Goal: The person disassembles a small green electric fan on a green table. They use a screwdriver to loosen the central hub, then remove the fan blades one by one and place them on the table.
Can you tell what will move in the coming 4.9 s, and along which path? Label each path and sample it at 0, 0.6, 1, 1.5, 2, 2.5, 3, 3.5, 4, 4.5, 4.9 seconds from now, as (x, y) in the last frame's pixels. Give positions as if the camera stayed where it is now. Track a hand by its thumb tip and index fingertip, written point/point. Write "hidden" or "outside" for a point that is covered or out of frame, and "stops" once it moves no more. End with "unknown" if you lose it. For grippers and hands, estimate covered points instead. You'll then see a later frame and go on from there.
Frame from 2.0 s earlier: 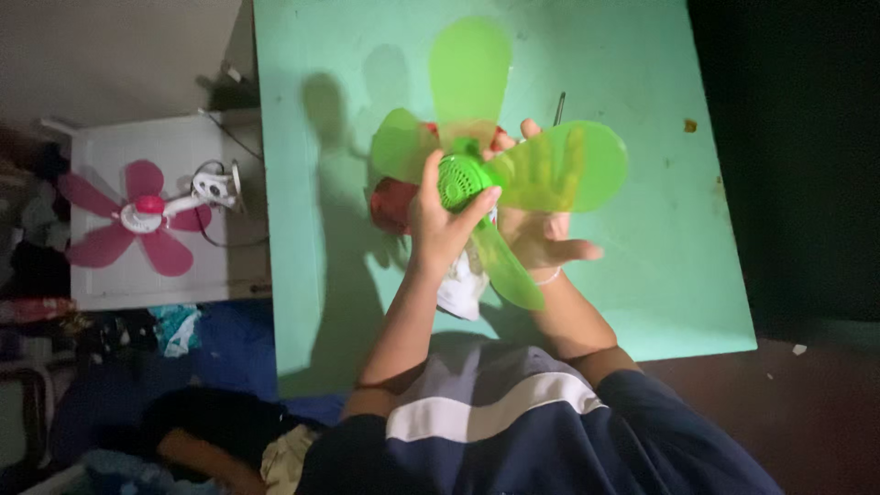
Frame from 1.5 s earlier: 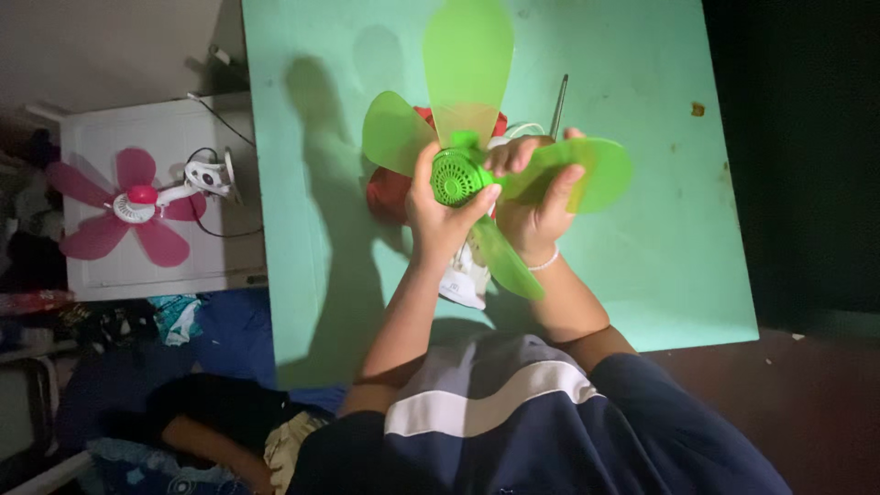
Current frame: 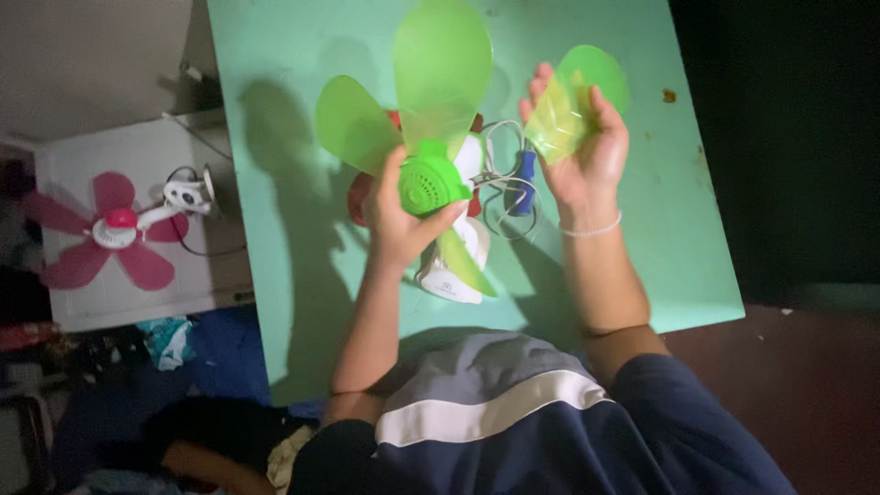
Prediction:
small green and white clip fan: (430, 186) (443, 194) (445, 198) (454, 206) (461, 210) (465, 213) (475, 213) (474, 210) (462, 214) stops
translucent green fan blade: (577, 103) (562, 95) stops
translucent green fan blade: (441, 71) (486, 94) (491, 97) (519, 112) (533, 127) (536, 126) (555, 124) (598, 84) (632, 55) (592, 80) (586, 82)
translucent green fan blade: (355, 124) (369, 112) (372, 116) (390, 111) (401, 116) (400, 120) (413, 122) stops
left hand: (462, 203)/(417, 145) (470, 220)/(430, 160) (474, 222)/(436, 161) (483, 230)/(436, 159) (495, 229)/(451, 177) (495, 233)/(453, 181) (507, 241)/(467, 184) (499, 232)/(462, 176) (487, 238)/(455, 177) (483, 244)/(455, 180) (481, 245)/(452, 182)
right hand: (597, 90)/(569, 71) (562, 94)/(575, 66) (547, 88)/(572, 61) (579, 100)/(492, 52) (588, 105)/(506, 76) (586, 99)/(519, 80) (621, 98)/(539, 80) (664, 32)/(599, 41) (654, 27)/(644, 20) (597, 66)/(611, 51) (586, 75)/(609, 54)

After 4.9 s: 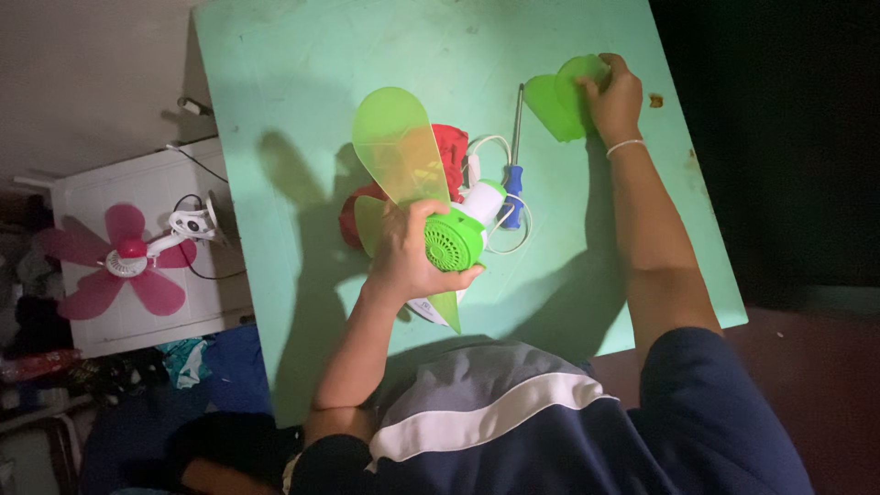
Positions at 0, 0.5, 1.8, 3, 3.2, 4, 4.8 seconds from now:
translucent green fan blade: (582, 91) (580, 97) (551, 144) stops
translucent green fan blade: (400, 146) (403, 141) (496, 144) (546, 214) (538, 211) (544, 226) (530, 197)
left hand: (476, 268)/(443, 209) (481, 262)/(447, 204) (449, 263)/(401, 228) (486, 240)/(451, 201) (484, 243)/(452, 203) (487, 247)/(455, 209) (484, 255)/(449, 215)
right hand: (581, 84)/(604, 61) (581, 77)/(604, 63) (515, 139)/(445, 121) (585, 227)/(513, 177) (584, 238)/(508, 182) (609, 233)/(512, 200) (547, 199)/(498, 170)

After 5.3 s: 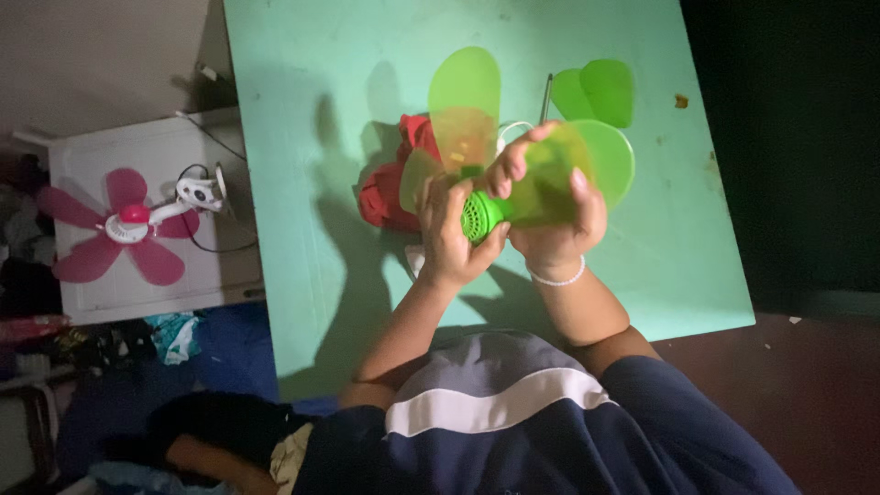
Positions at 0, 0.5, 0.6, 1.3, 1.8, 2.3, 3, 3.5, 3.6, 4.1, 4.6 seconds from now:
translucent green fan blade: (568, 173) (572, 165) (573, 163) (576, 176) (574, 171) (566, 154) (556, 136) (557, 130) (563, 132) (577, 148) (567, 170)
left hand: (505, 220)/(479, 180) (510, 223)/(482, 180) (511, 224)/(482, 180) (508, 220)/(480, 174) (510, 222)/(477, 176) (511, 221)/(481, 177) (472, 206)/(454, 153) (499, 209)/(471, 160) (502, 207)/(475, 161) (502, 211)/(477, 166) (494, 223)/(484, 166)
right hand: (576, 180)/(534, 146) (579, 169)/(540, 132) (579, 168)/(538, 136) (642, 188)/(549, 145) (656, 180)/(542, 144) (651, 147)/(532, 127) (647, 117)/(516, 125) (611, 112)/(519, 89) (645, 116)/(530, 85) (524, 87)/(548, 154) (522, 108)/(547, 168)

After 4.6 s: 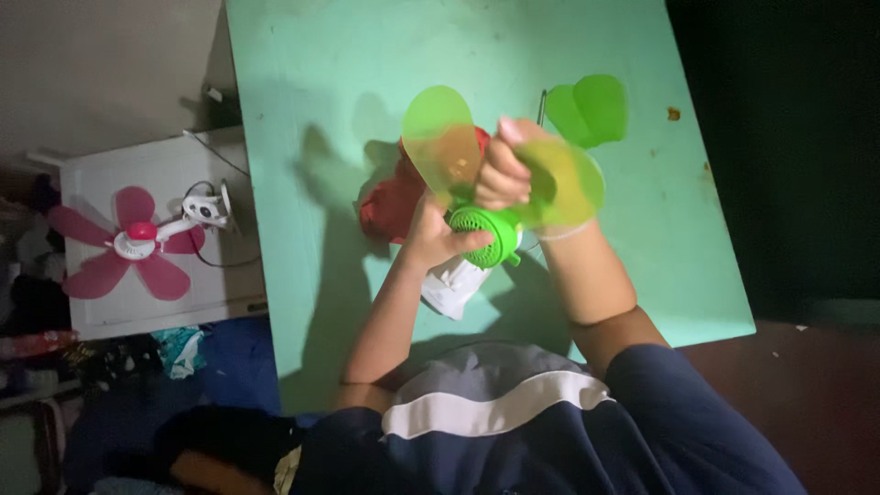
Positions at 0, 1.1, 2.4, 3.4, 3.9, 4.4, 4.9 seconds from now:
translucent green fan blade: (554, 183) (531, 142) (563, 178) (551, 172) (546, 164) (561, 185) (568, 185)
left hand: (487, 236)/(477, 181) (486, 231)/(471, 183) (512, 241)/(472, 183) (510, 237)/(484, 197) (509, 235)/(472, 192) (509, 234)/(469, 178) (515, 240)/(475, 188)
right hand: (508, 126)/(535, 181) (546, 123)/(506, 126) (616, 200)/(537, 128) (600, 161)/(518, 151) (594, 145)/(512, 149) (612, 182)/(529, 150) (621, 179)/(538, 153)

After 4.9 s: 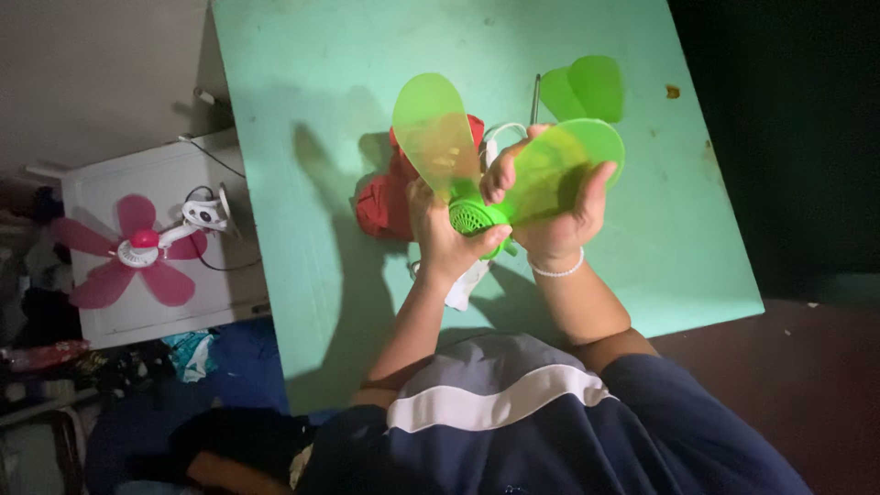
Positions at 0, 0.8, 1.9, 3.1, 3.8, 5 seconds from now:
small green and white clip fan: (478, 219) (470, 213) (487, 224) (443, 188) (464, 220) (473, 221)
translucent green fan blade: (561, 169) (547, 144) (529, 217) (545, 165) (565, 197) (512, 204)
left hand: (510, 227)/(469, 176) (509, 228)/(466, 179) (519, 250)/(491, 171) (481, 207)/(449, 147) (496, 247)/(472, 170) (472, 247)/(462, 148)
right hand: (616, 161)/(530, 137) (495, 190)/(497, 177) (532, 241)/(547, 229) (622, 179)/(594, 139) (507, 225)/(511, 225) (530, 219)/(544, 210)

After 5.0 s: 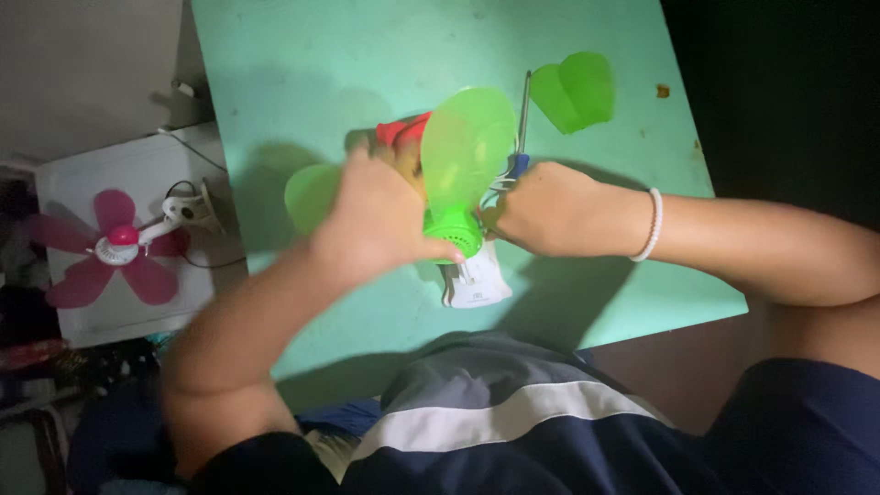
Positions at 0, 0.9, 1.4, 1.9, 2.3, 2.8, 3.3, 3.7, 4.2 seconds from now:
small green and white clip fan: (452, 234) (447, 234) (409, 215) (439, 210) (449, 209) (451, 209) (455, 213) (468, 188) (485, 190)
translucent green fan blade: (491, 217) (496, 210) (602, 129) (633, 41) (605, 62) (605, 66) (592, 80) (608, 63) (608, 63)
left hand: (451, 260)/(440, 159) (433, 260)/(441, 206) (403, 246)/(399, 192) (436, 241)/(440, 184) (448, 239)/(457, 181) (450, 243)/(462, 169) (448, 245)/(451, 193) (471, 226)/(473, 161) (483, 220)/(461, 147)
right hand: (512, 232)/(525, 222) (520, 237)/(519, 232) (583, 110)/(594, 111) (661, 58)/(668, 55) (612, 88)/(635, 73) (612, 87)/(635, 74) (602, 82)/(628, 64) (490, 258)/(461, 253) (502, 150)/(487, 121)

